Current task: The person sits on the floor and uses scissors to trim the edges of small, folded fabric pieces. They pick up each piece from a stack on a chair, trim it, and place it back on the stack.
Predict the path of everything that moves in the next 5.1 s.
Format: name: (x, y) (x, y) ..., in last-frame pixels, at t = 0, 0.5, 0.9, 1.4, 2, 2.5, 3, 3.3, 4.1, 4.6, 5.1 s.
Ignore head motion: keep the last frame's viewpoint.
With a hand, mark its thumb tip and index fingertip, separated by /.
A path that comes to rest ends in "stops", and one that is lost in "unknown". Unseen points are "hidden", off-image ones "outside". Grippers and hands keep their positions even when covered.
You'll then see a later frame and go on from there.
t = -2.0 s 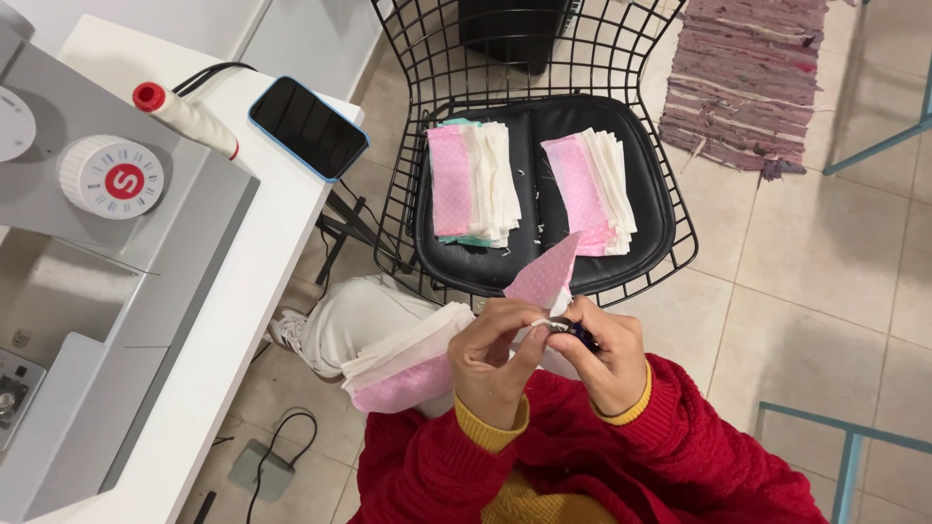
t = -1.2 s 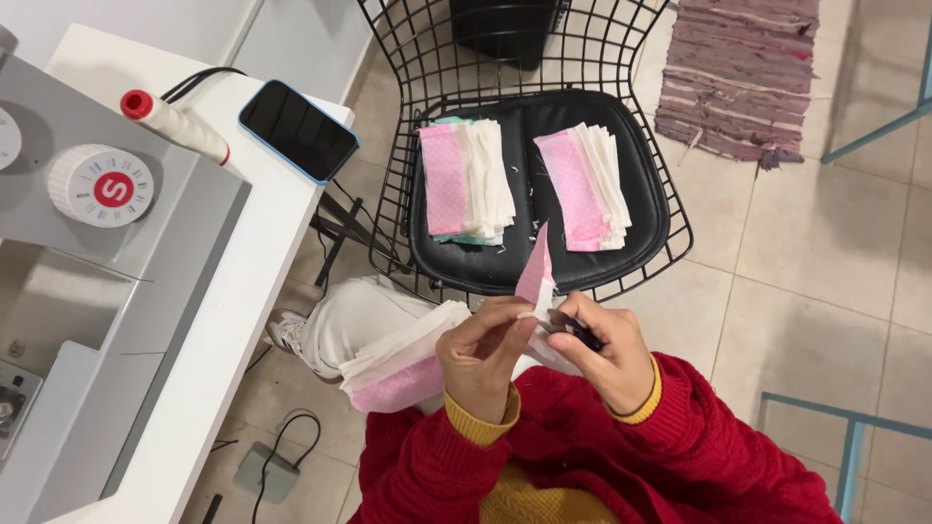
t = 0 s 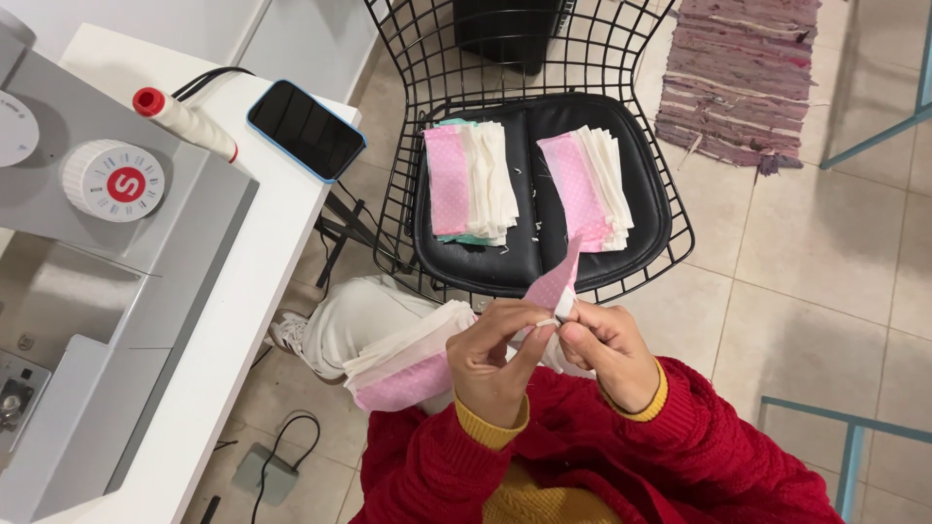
small dark thread snips: (564, 323) (588, 348) (478, 341) (605, 223) (604, 194) (609, 317) (576, 306) (582, 308) (563, 322) (559, 353) (537, 351)
pink and white fabric piece: (556, 295) (537, 376) (404, 370) (394, 374) stops
pink and white fabric piece: (578, 191) (578, 191) (578, 191) (578, 191) (562, 178) (522, 306) (507, 326) (521, 343) (511, 363) (495, 378) (502, 382)
left hand: (548, 330)/(545, 316) (528, 384)/(507, 349) (369, 382)/(345, 370) (386, 354)/(359, 344) (477, 324)/(498, 304) (519, 290)/(523, 278) (509, 316)/(517, 302) (518, 327)/(520, 318) (505, 347)/(510, 336) (497, 356)/(493, 351) (510, 364)/(505, 352)
right hand: (570, 327)/(559, 343) (549, 355)/(557, 337) (469, 345)/(466, 326) (614, 228)/(598, 214) (593, 201)/(592, 185) (571, 334)/(562, 310) (539, 314)/(548, 313) (549, 309)/(552, 310) (534, 328)/(545, 319) (546, 354)/(549, 340) (521, 363)/(535, 356)

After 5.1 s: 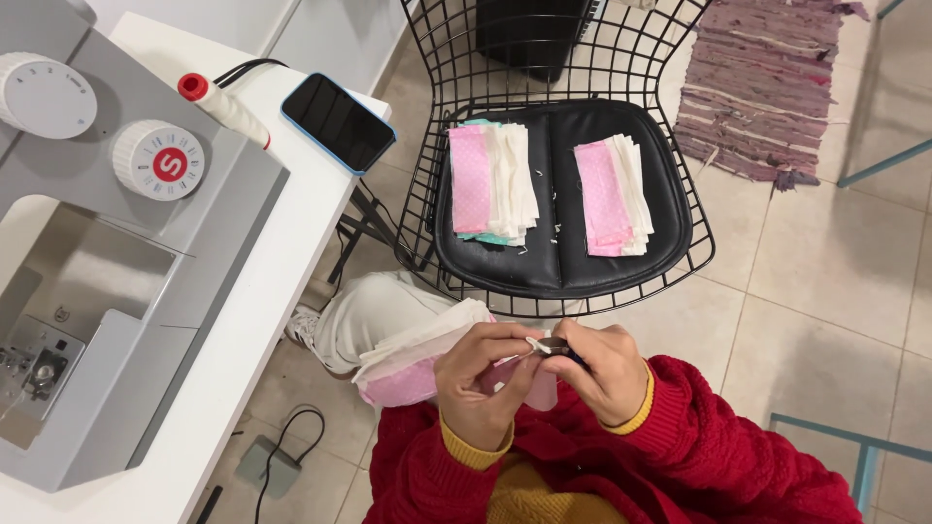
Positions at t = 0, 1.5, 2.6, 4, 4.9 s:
small dark thread snips: (561, 348) (572, 348) (587, 349) (589, 350) (605, 359)
pink and white fabric piece: (527, 376) (539, 366) (549, 348) (554, 359) (555, 347)
left hand: (535, 358)/(531, 346) (553, 357)/(550, 342) (542, 340)/(544, 327) (552, 346)/(552, 330) (548, 343)/(550, 329)
right hand: (544, 359)/(558, 353) (566, 358)/(576, 355) (598, 348)/(578, 348) (576, 356)/(569, 349) (593, 368)/(583, 358)

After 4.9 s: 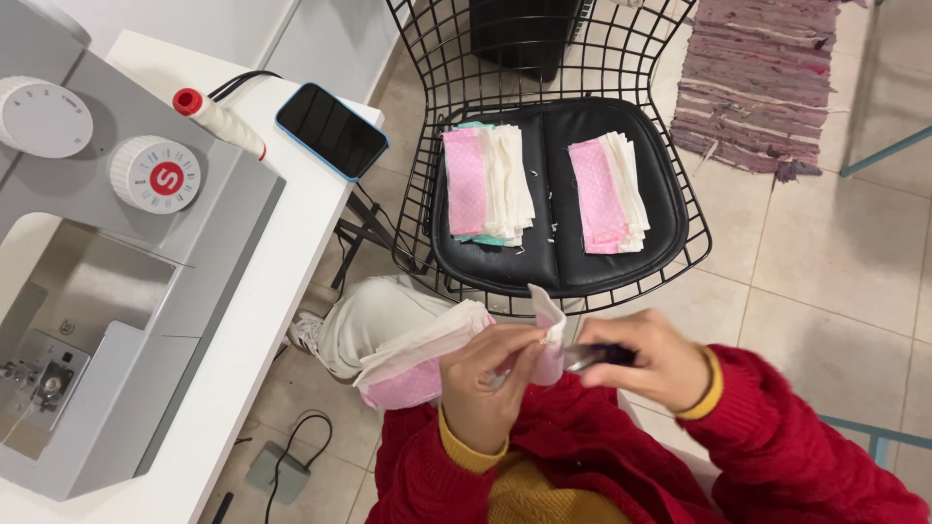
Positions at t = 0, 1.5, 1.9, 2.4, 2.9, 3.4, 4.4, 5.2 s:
small dark thread snips: (597, 355) (614, 290) (583, 324) (578, 326) (578, 324) (583, 325) (589, 318) (590, 333)
pink and white fabric piece: (545, 345) (564, 319) (554, 295) (555, 297) (555, 291) (562, 293) (555, 294) (556, 298)
left hand: (537, 342)/(539, 328) (544, 336)/(543, 324) (539, 330)/(540, 316) (545, 327)/(548, 317) (550, 325)/(549, 315) (556, 329)/(556, 315) (557, 326)/(556, 314) (545, 328)/(545, 316)
right hand: (584, 365)/(575, 355) (575, 314)/(577, 291) (562, 342)/(572, 316) (562, 336)/(574, 323) (560, 333)/(575, 319) (563, 334)/(583, 322) (575, 327)/(581, 324) (568, 342)/(579, 330)

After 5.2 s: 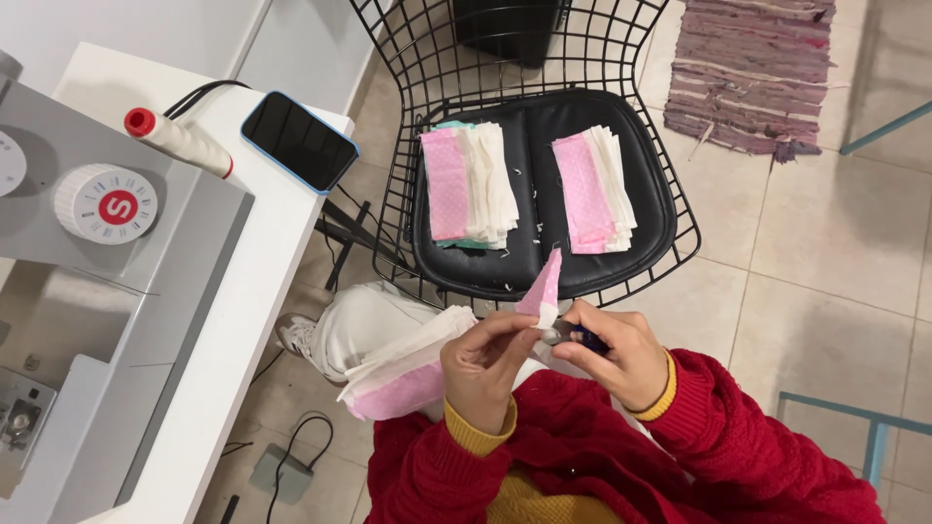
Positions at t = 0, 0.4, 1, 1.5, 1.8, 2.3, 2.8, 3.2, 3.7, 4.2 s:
small dark thread snips: (580, 336) (581, 337) (564, 336) (570, 343) (564, 333) (522, 274) (550, 235) (625, 122) (631, 105) (614, 251)
pink and white fabric piece: (543, 301) (560, 309) (559, 315) (443, 387) (430, 412) (348, 429) stops
pink and white fabric piece: (585, 192) (585, 192) (585, 192) (585, 192) (585, 192) (585, 192) (585, 192) (585, 192) (592, 172) (540, 281)
left hand: (532, 333)/(532, 320) (540, 338)/(541, 325) (548, 342)/(547, 329) (523, 348)/(502, 330) (472, 410)/(462, 387) (372, 392)/(346, 381) (364, 393)/(347, 387) (376, 398)/(358, 387) (388, 392)/(369, 378) (531, 283)/(513, 244)
right hand: (558, 346)/(569, 332) (566, 344)/(561, 337) (571, 340)/(570, 357) (538, 372)/(533, 332) (537, 340)/(539, 326) (507, 273)/(497, 272) (533, 238)/(526, 242) (611, 122)/(613, 114) (607, 112)/(617, 107) (569, 260)/(573, 256)

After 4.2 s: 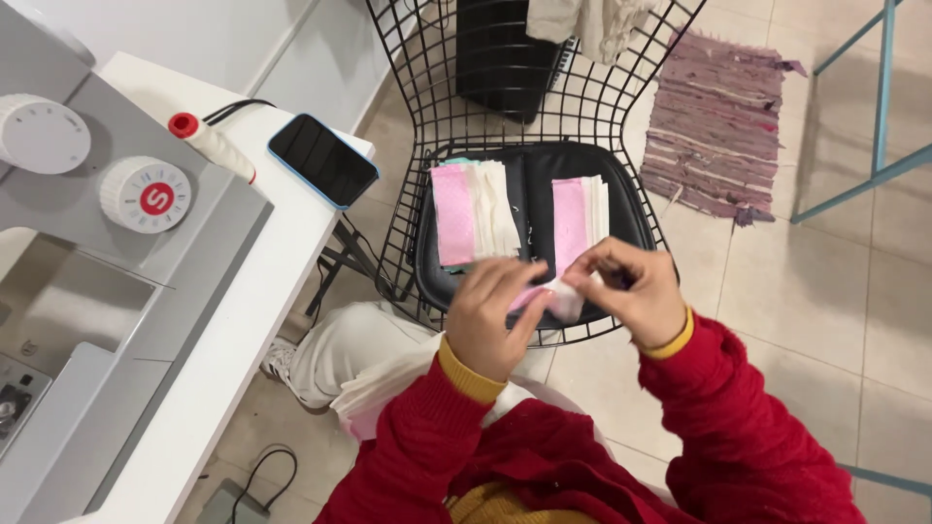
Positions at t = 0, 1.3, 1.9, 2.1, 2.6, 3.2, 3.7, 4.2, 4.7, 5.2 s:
small dark thread snips: (615, 275) (547, 344) (549, 344) (549, 344) (549, 342) (549, 340) (549, 341) (546, 344) (596, 308) (578, 317)
pink and white fabric piece: (550, 297) (507, 351) (511, 354) (511, 353) (513, 352) (514, 349) (516, 348) (513, 348) (495, 328) (566, 351)
left hand: (545, 295)/(532, 258) (516, 332)/(523, 328) (520, 335)/(525, 327) (522, 335)/(527, 327) (526, 337)/(530, 326) (525, 337)/(531, 323) (529, 338)/(530, 324) (526, 341)/(529, 327) (420, 324)/(431, 311) (541, 332)/(530, 313)
right hand: (573, 281)/(576, 278) (566, 345)/(546, 372) (568, 342)/(548, 369) (567, 342)/(544, 369) (567, 341)/(541, 362) (561, 339)/(543, 361) (564, 341)/(535, 352) (562, 356)/(554, 369) (567, 323)/(564, 315) (550, 344)/(552, 310)

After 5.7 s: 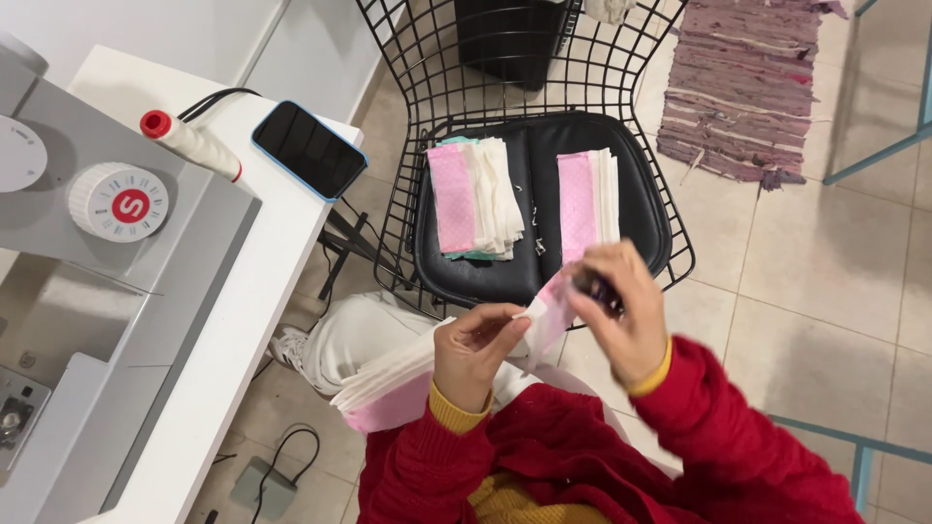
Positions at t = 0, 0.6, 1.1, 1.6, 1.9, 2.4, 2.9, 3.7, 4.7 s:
small dark thread snips: (597, 290) (554, 325) (557, 325) (560, 325) (552, 319) (559, 333) (550, 326) (586, 324) (585, 243)
pink and white fabric piece: (548, 314) (539, 292) (544, 294) (545, 295) (550, 296) (541, 296) (551, 302) (537, 341) (415, 372)
left hand: (524, 327)/(524, 316) (522, 323)/(522, 309) (528, 324)/(529, 314) (532, 324)/(528, 314) (536, 323)/(533, 313) (522, 319)/(525, 309) (532, 327)/(532, 315) (527, 326)/(532, 318) (356, 396)/(332, 393)
right hand: (573, 293)/(581, 269) (537, 332)/(546, 324) (543, 331)/(549, 324) (546, 329)/(550, 325) (554, 322)/(556, 334) (548, 336)/(553, 345) (555, 328)/(533, 329) (546, 351)/(549, 299) (583, 246)/(583, 231)

